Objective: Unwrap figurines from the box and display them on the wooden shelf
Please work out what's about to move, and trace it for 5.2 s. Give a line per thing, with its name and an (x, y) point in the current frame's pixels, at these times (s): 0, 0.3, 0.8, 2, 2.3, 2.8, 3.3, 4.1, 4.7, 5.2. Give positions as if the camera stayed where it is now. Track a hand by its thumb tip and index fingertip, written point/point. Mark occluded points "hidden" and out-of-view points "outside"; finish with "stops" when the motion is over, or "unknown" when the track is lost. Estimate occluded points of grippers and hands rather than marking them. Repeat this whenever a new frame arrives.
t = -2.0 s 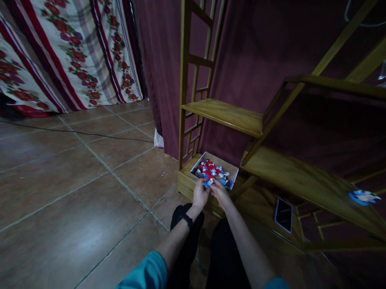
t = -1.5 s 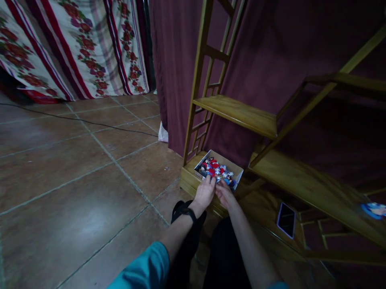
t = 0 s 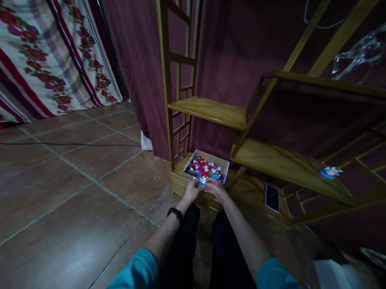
small white figurine on blue base: (203, 181) (204, 182) (204, 182) (212, 184) (214, 185) (223, 188) (252, 167) (246, 141) stops
left hand: (206, 188)/(205, 182) (207, 188)/(205, 182) (206, 187)/(203, 183) (213, 192)/(211, 186) (215, 194)/(215, 188) (224, 196)/(222, 189) (252, 177)/(246, 165) (221, 187)/(219, 185) (214, 192)/(211, 190) (214, 191)/(211, 189)
right hand: (205, 184)/(206, 179) (206, 185)/(207, 181) (207, 184)/(208, 182) (211, 189)/(211, 186) (213, 189)/(213, 187) (221, 190)/(221, 188) (253, 170)/(251, 166) (245, 142)/(246, 142) (245, 141)/(245, 141) (265, 146)/(265, 140)

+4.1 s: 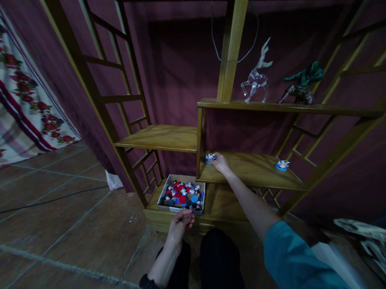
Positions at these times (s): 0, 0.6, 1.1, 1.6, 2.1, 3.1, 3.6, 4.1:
left hand: (193, 216)/(192, 213) (188, 223)/(186, 221) stops
right hand: (209, 159)/(210, 158) (208, 158)/(210, 158) (225, 158)/(225, 153) (283, 163)/(278, 158) (281, 168)/(277, 161) (283, 168)/(277, 163) (283, 168)/(277, 162) (287, 163)/(279, 158)

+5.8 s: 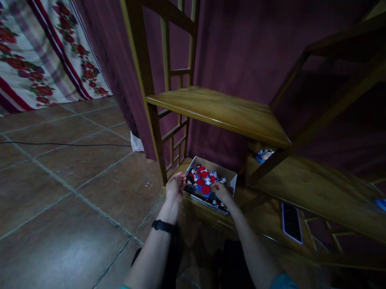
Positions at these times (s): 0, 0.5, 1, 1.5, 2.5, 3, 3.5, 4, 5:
light blue round base: (219, 190) (219, 190) (219, 190) (217, 188) (189, 169) (187, 169) (186, 169) (184, 170) (178, 167)
left hand: (183, 179)/(181, 174) (188, 174)/(187, 170) (187, 174)/(187, 169) (188, 173)/(187, 169) (189, 173)/(187, 170) (187, 172)/(185, 170) (186, 173)/(184, 171) (183, 173)/(182, 170) (177, 171)/(177, 168)

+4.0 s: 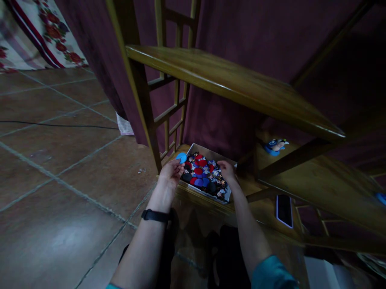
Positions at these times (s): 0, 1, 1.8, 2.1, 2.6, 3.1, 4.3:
light blue round base: (182, 158) (174, 155) (173, 155) (173, 154) (173, 155) (175, 156) (179, 157)
left hand: (181, 162)/(179, 159) (174, 160)/(173, 157) (173, 160)/(172, 156) (173, 159)/(172, 156) (173, 159)/(173, 157) (175, 159)/(174, 157) (178, 161)/(177, 160)
right hand: (223, 167)/(217, 163) (204, 161)/(202, 156) (195, 168)/(192, 161) (202, 163)/(197, 158) (199, 166)/(195, 159) (207, 186)/(199, 188) (229, 176)/(222, 170)

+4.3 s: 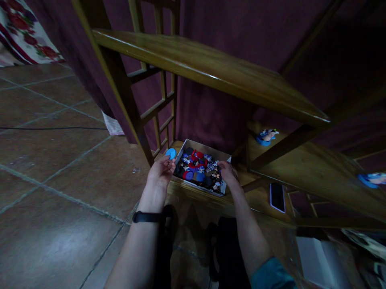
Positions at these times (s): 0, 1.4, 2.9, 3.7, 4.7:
right hand: (223, 170)/(217, 164) (211, 180)/(203, 176) (192, 186)/(186, 176) (188, 187)/(187, 179) (218, 175)/(212, 172)

